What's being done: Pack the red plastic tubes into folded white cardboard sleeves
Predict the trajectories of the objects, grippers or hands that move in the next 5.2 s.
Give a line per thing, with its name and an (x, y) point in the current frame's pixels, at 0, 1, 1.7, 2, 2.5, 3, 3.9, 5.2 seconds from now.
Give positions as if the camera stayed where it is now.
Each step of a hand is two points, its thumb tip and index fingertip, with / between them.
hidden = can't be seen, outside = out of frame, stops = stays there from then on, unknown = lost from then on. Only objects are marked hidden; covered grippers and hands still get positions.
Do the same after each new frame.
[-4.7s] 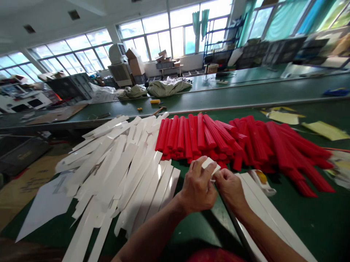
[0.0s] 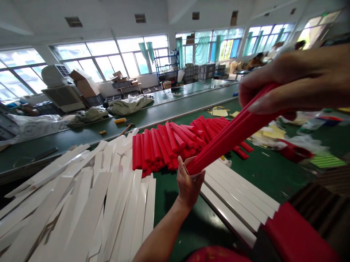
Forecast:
bundle of red plastic tubes: (232, 132) (188, 164) (184, 156) (182, 156) hidden hidden hidden hidden
left hand: (204, 171)/(180, 156) (199, 171)/(179, 157) (191, 159)/(180, 150) (186, 156)/(182, 148) (177, 155)/(180, 150) (181, 160)/(180, 148) (185, 162)/(187, 152) (168, 169)/(171, 157)
right hand: (298, 56)/(268, 78) (192, 157)/(184, 156) (184, 148)/(183, 149) (181, 150)/(181, 148) (186, 151)/(183, 150) (179, 168)/(182, 151) (178, 169)/(179, 156) (234, 159)/(233, 161)

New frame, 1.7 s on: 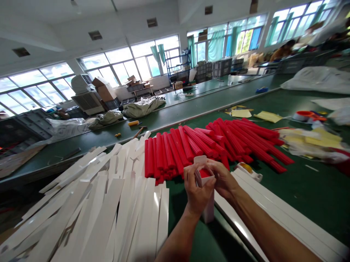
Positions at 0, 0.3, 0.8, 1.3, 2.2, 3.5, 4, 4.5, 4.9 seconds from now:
white tape dispenser with yellow roll: (249, 171) (249, 171) (249, 171) (249, 171) (249, 171) (257, 170) (208, 203) (231, 194) (233, 195)
left hand: (213, 178)/(199, 166) (208, 176)/(201, 162) (195, 173)/(198, 165) (202, 179)/(199, 164) (206, 182)/(209, 168) (185, 189)/(188, 175) (169, 200)/(171, 188) (187, 203)/(188, 190) (198, 200)/(201, 186)
right hand: (205, 164)/(202, 164) (200, 166)/(200, 163) (207, 168)/(203, 167) (197, 186)/(200, 164) (196, 189)/(197, 172) (267, 175)/(266, 177) (219, 214)/(214, 210) (242, 203)/(241, 202) (239, 205)/(240, 200)

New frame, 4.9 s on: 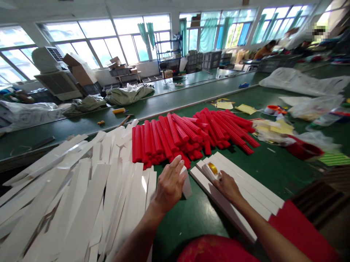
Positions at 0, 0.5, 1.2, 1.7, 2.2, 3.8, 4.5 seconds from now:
row of long white boxes: (238, 189) (238, 189) (238, 189) (238, 189) (238, 189) (235, 192) (249, 192)
left hand: (183, 175)/(186, 162) (184, 173)/(186, 161) (184, 168)/(185, 156) (192, 165)/(193, 151) (200, 167)/(195, 147) unknown
right hand: (216, 180)/(217, 176) (218, 175)/(221, 176) (219, 178)/(221, 183) (209, 173)/(212, 179) (202, 161)/(207, 170) (225, 171)/(236, 164) (249, 183)/(266, 179)

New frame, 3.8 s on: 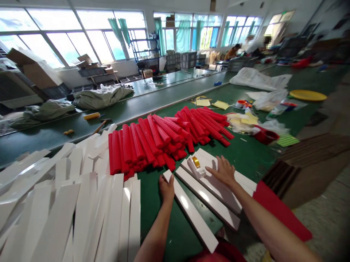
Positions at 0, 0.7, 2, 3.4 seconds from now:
row of long white boxes: (218, 186) (228, 188) (258, 160) (261, 157)
right hand: (208, 167)/(217, 158) (229, 174)/(243, 167) (252, 141)/(260, 135) (235, 124)/(236, 122)

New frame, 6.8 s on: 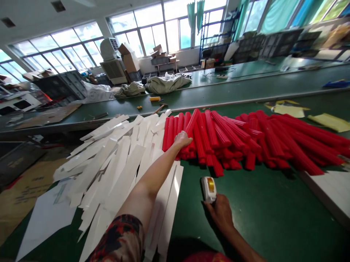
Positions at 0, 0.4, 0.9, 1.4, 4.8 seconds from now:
bundle of red plastic tubes: (189, 128) (187, 131) (206, 206) (185, 198) (284, 126)
left hand: (192, 139)/(185, 134) (191, 140)/(187, 140) (196, 203)/(194, 200) (187, 202)/(178, 174) (232, 191)/(204, 167)
right hand: (207, 200)/(213, 199) (209, 196)/(217, 191) (200, 208)/(199, 196) (181, 213)/(185, 208) (221, 166)/(223, 159)

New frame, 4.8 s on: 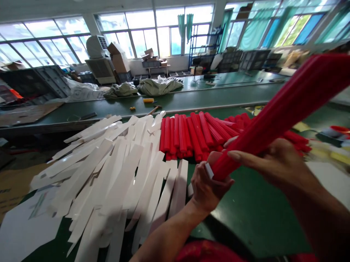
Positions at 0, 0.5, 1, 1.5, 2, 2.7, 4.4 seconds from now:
long white cardboard sleeve: (210, 173) (206, 178) (207, 177) (199, 179) (199, 173) (201, 172) (204, 171)
bundle of red plastic tubes: (276, 118) (214, 150) (211, 149) (210, 149) (202, 164) (204, 163) hidden
left hand: (232, 179)/(206, 161) (222, 174)/(193, 153) (218, 175)/(201, 145) (221, 152)/(223, 132) (190, 154)/(193, 141) (202, 159)/(206, 150) (205, 170)/(210, 158)

